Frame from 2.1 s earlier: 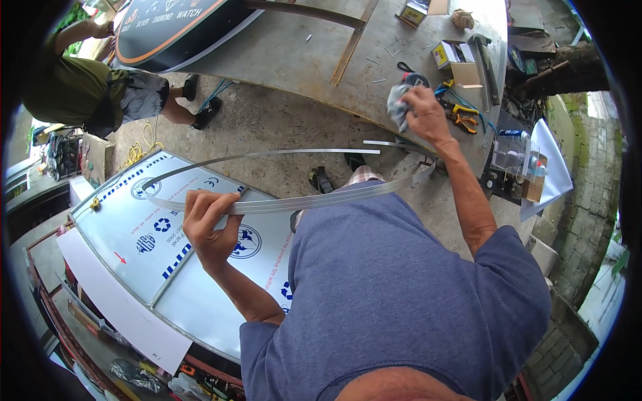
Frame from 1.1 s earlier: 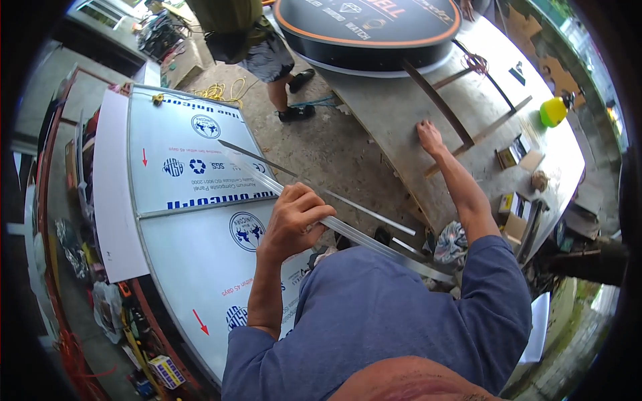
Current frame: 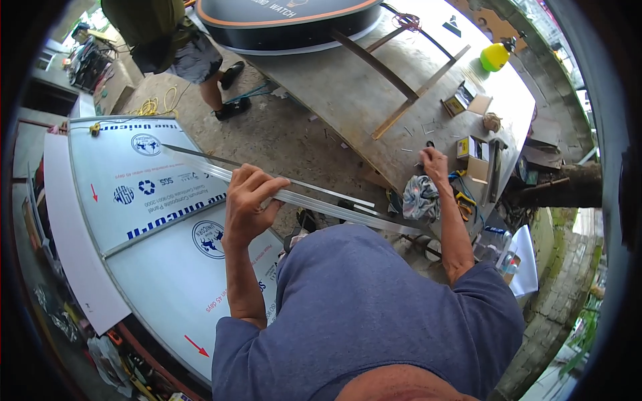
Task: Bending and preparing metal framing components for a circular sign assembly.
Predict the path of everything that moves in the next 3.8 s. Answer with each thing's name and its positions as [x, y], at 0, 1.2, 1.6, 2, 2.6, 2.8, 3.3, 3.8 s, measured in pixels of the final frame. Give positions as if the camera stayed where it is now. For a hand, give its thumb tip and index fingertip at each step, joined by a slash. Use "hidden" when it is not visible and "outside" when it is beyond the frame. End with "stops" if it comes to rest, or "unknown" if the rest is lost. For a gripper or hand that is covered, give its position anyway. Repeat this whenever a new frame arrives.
curved aluminum strip: [311, 205] [277, 212] [281, 217] [281, 220] [278, 226] [281, 227] [284, 229] [278, 224]
left hand: [280, 199]/[285, 186] [262, 211]/[265, 203] [266, 216]/[268, 209] [266, 219]/[269, 212] stops
right hand: [422, 153]/[423, 154] [419, 180]/[425, 188] stops

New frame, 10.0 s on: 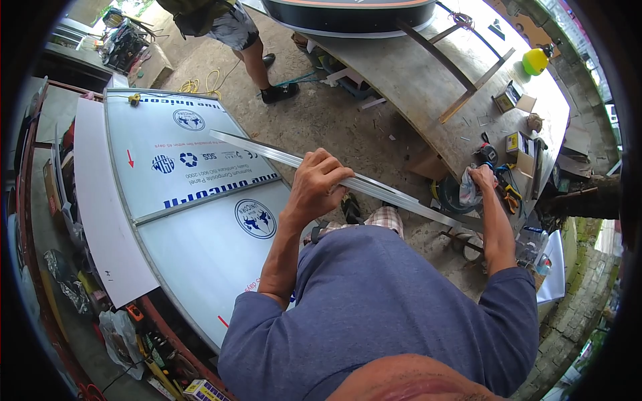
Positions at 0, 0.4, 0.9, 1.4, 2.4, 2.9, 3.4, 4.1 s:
curved aluminum strip: [362, 186] [363, 187] [362, 187] [361, 170] [379, 225] [414, 259] [435, 264] [432, 261]
left hand: [345, 188]/[351, 176] [345, 187]/[352, 177] [343, 186]/[351, 176] [342, 171]/[347, 159] [344, 210]/[358, 199] [380, 243]/[400, 235] [401, 255]/[418, 249] [402, 250]/[419, 244]
right hand: [469, 168]/[477, 176] [469, 168]/[477, 176] [469, 168]/[477, 176] [467, 168]/[471, 177] [473, 244]/[465, 244] [494, 239]/[489, 241] [489, 225]/[486, 232] [498, 219]/[495, 227]

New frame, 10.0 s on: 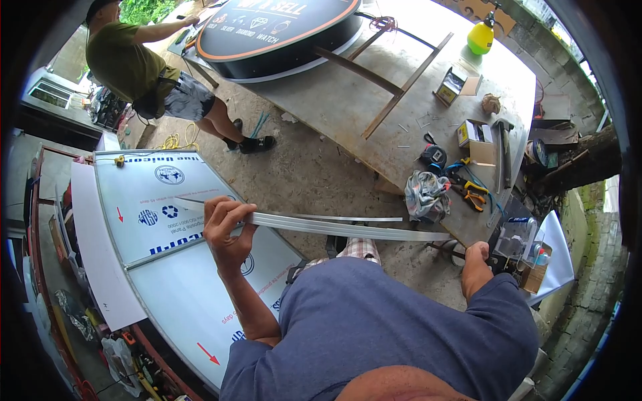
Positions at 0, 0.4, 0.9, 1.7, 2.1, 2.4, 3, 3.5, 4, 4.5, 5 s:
curved aluminum strip: [291, 224] [293, 224] [299, 223] [276, 222] [259, 190] [235, 165] [228, 149] [231, 145] [232, 149] [232, 153] [248, 166]
left hand: [254, 218]/[252, 206] [252, 217]/[252, 206] [256, 218]/[255, 207] [232, 213]/[235, 199] [215, 187]/[217, 168] [203, 160]/[207, 142] [202, 147]/[207, 133] [204, 145]/[210, 131] [207, 149]/[213, 135] [206, 155]/[211, 140] [214, 162]/[221, 148]
right hand: [483, 250]/[477, 252] [480, 251]/[476, 253] [483, 255]/[480, 258] [486, 257]/[481, 260] [499, 210]/[498, 207] [382, 98]/[387, 87] [326, 50]/[338, 36] [311, 62]/[318, 40] [310, 65]/[314, 41] [310, 65]/[316, 44] [305, 64]/[312, 43]

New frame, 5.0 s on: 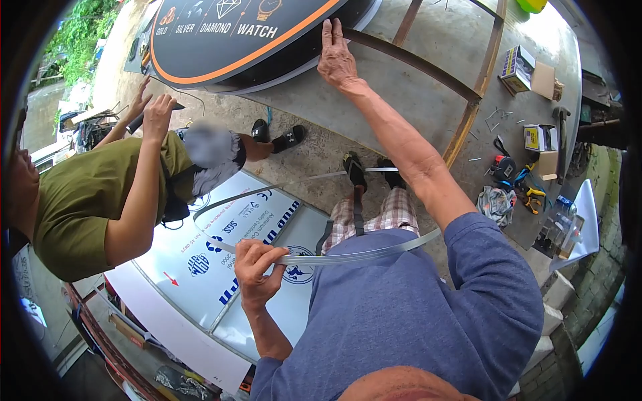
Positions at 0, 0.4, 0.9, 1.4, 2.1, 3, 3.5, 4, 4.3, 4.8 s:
curved aluminum strip: [326, 260] [335, 266] [345, 268] [352, 266] [347, 271] [333, 302] [352, 303] [365, 300] stops
left hand: [281, 262]/[284, 251] [284, 260]/[288, 254] [291, 264]/[295, 257] [295, 264]/[299, 257] [299, 271]/[301, 266] [292, 296]/[293, 297] [306, 302]/[308, 301] [319, 303]/[323, 300] stops
right hand: [326, 49]/[330, 18] [321, 48]/[324, 18] [316, 22]/[321, 27] [321, 19]/[323, 27] [365, 99]/[372, 102] [422, 299]/[413, 281] [427, 313]/[416, 289] [433, 302]/[421, 285] stops

